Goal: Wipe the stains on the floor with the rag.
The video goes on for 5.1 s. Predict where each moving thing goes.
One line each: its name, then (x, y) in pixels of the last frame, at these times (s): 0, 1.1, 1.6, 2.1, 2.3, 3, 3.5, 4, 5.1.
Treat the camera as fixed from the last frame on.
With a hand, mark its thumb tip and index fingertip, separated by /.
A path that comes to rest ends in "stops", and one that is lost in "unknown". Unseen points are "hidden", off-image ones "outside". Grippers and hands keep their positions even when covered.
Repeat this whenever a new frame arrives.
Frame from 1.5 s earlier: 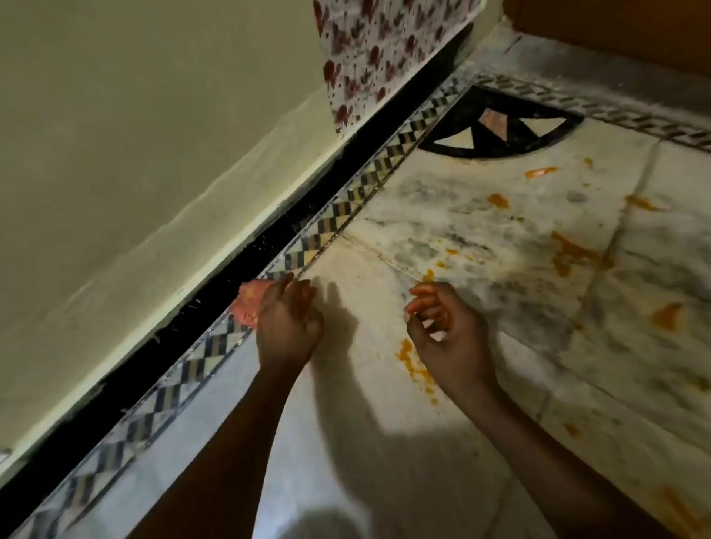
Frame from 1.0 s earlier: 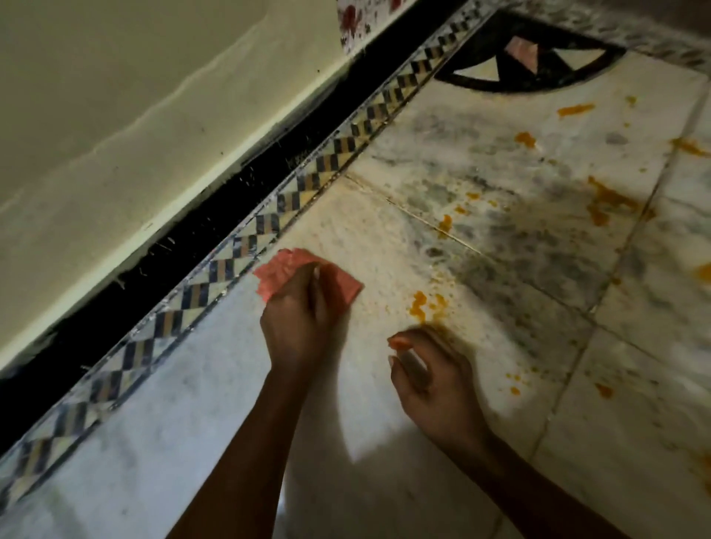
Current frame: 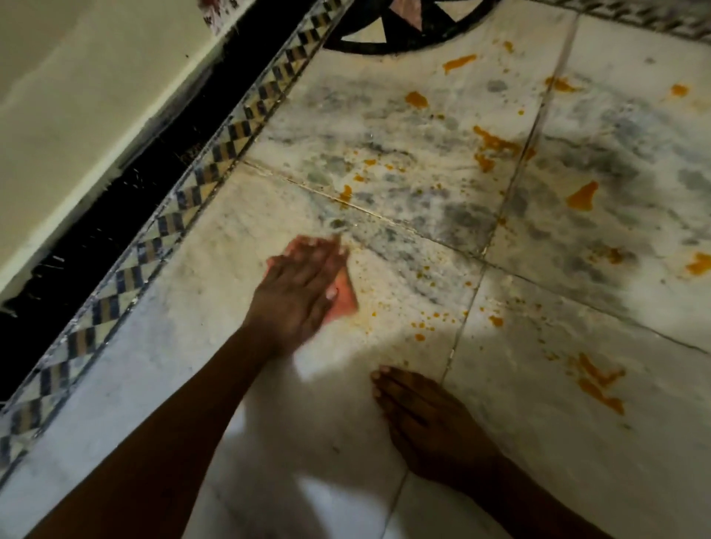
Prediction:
pink-red rag: (315, 278) (346, 278) (328, 299) (324, 315) (421, 278) (341, 306) (376, 279) (403, 273) (416, 265)
left hand: (332, 287)/(336, 249) (371, 299)/(374, 254) (237, 258)/(214, 229) (234, 257)/(213, 231) (236, 260)/(217, 235) (220, 261)/(193, 242) (223, 260)/(191, 243) (222, 259)/(191, 243) (321, 323)/(298, 289)
right hand: (390, 410)/(378, 384) (437, 390)/(434, 366) (318, 310)/(322, 267) (310, 344)/(305, 302) (391, 294)/(404, 252) (321, 343)/(320, 291) (349, 302)/(359, 261) (380, 288)/(391, 248) (387, 286)/(395, 246)

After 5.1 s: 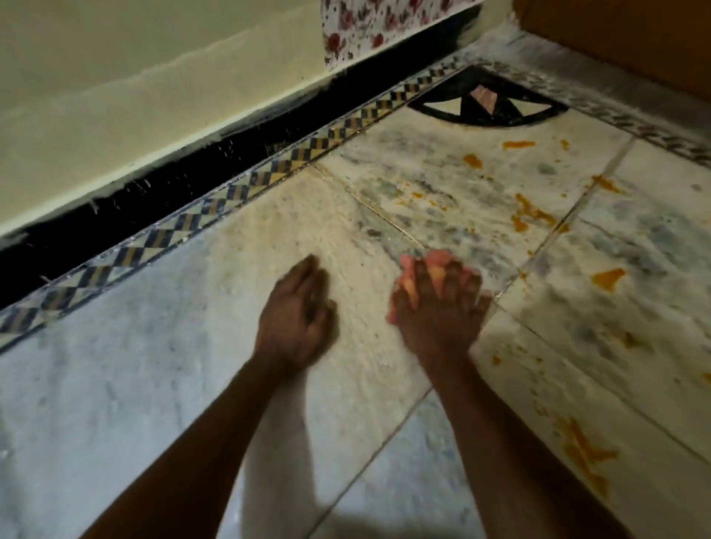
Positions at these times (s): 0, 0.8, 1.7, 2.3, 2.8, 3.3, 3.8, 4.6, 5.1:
pink-red rag: (431, 284) (495, 323) (574, 375) (590, 514) outside outside outside outside outside
left hand: (331, 302)/(322, 271) (387, 377)/(369, 333) (481, 449)/(445, 391) (501, 472)/(461, 411) (627, 511)/(580, 438) (629, 513)/(580, 439) (656, 480)/(617, 412) (639, 468)/(606, 414) (636, 469)/(608, 414)
right hand: (399, 292)/(417, 265) (463, 326)/(488, 297) (540, 378)/(558, 344) outside/(566, 480) outside outside outside outside outside

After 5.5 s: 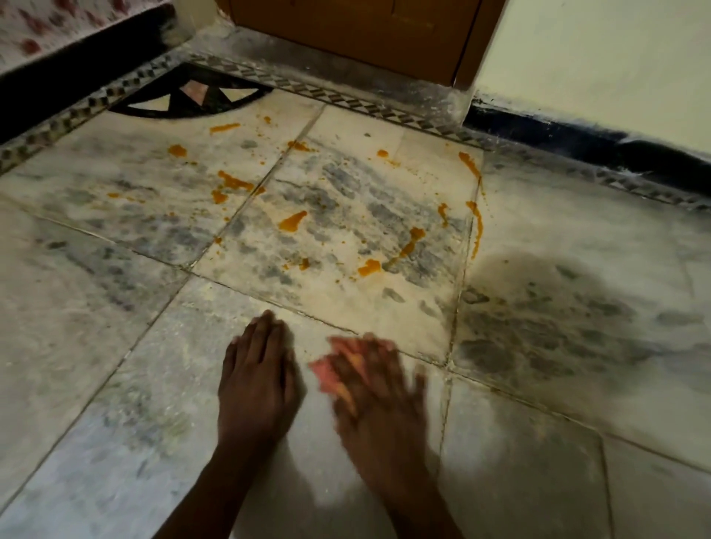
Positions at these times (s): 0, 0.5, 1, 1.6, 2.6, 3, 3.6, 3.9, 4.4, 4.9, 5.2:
pink-red rag: (353, 370) (380, 365) (413, 320) (394, 265) (386, 258) (402, 265) (297, 263) (378, 259) (354, 248) (321, 243) (310, 256)
left hand: (290, 357)/(279, 325) (290, 358)/(280, 326) (289, 361)/(279, 327) (290, 355)/(281, 324) (290, 353)/(278, 318) (237, 316)/(220, 288) (218, 303)/(194, 281) stops
right hand: (339, 398)/(341, 348) (368, 385)/(372, 340) (394, 334)/(412, 299) (367, 277)/(388, 246) (361, 272)/(374, 247) (365, 266)/(394, 251) (274, 278)/(288, 247) (352, 259)/(383, 245) (321, 254)/(350, 231) (293, 256)/(311, 228) (319, 242)/(313, 247)

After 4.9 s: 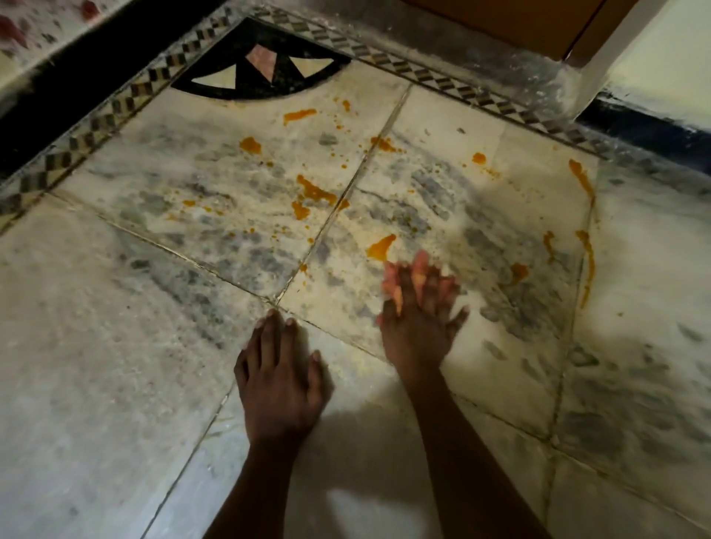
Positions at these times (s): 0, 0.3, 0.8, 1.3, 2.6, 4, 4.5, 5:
pink-red rag: (418, 287) (418, 318) (414, 308) (365, 306) (281, 284) (230, 258) (233, 240) (214, 219)
left hand: (312, 352)/(285, 321) (314, 353)/(286, 322) (313, 353)/(284, 321) (313, 354)/(285, 323) (192, 299)/(166, 279) (174, 307)/(144, 274) (69, 252)/(42, 246) (70, 251)/(39, 241)
right hand: (386, 299)/(405, 265) (432, 306)/(419, 305) (391, 320)/(405, 284) (344, 330)/(341, 291) (259, 313)/(257, 268) (218, 283)/(212, 242) (218, 263)/(222, 225) (201, 241)/(210, 204)

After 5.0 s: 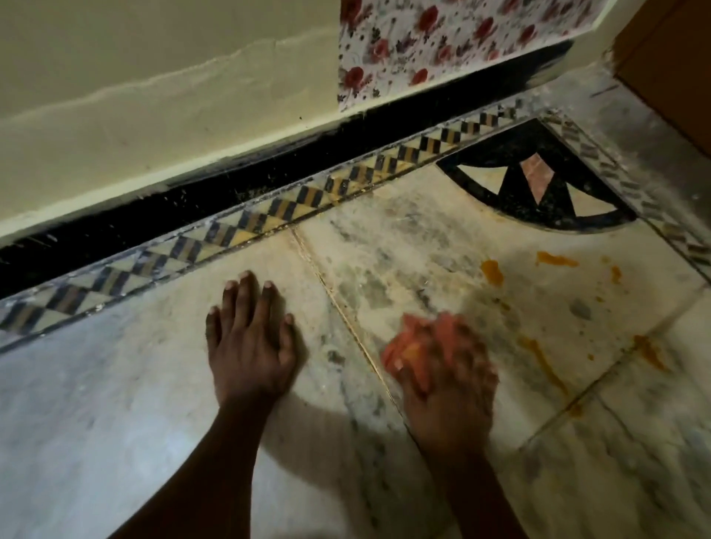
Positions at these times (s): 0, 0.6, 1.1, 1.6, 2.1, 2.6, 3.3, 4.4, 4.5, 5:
pink-red rag: (429, 350) (434, 263) (417, 240) (385, 211) (402, 190) (406, 188) (320, 243) (446, 261) (448, 227) (474, 253)
right hand: (405, 368)/(430, 327) (407, 260)/(443, 242) (385, 226)/(419, 210) (351, 206)/(378, 182) (372, 187)/(399, 164) (376, 185)/(400, 162) (311, 258)/(299, 227) (425, 265)/(448, 236) (419, 226)/(445, 202) (443, 254)/(462, 230)

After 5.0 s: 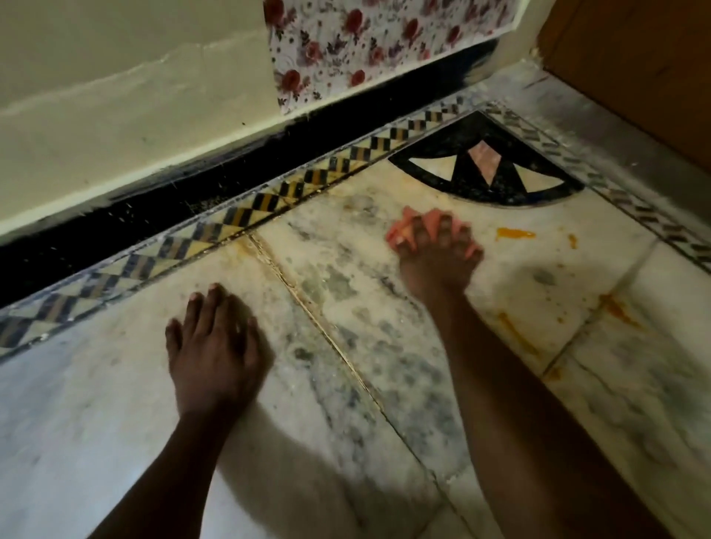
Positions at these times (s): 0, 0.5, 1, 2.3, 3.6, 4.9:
pink-red rag: (431, 236) (479, 286) (516, 341) (677, 465) outside outside
left hand: (252, 327)/(230, 300) (428, 389)/(411, 340) (424, 384)/(406, 340) (593, 538)/(549, 455) outside/(666, 512) outside/(659, 515)
right hand: (401, 240)/(417, 215) (453, 295)/(459, 264) (481, 345)/(508, 311) (626, 468)/(627, 422) outside outside

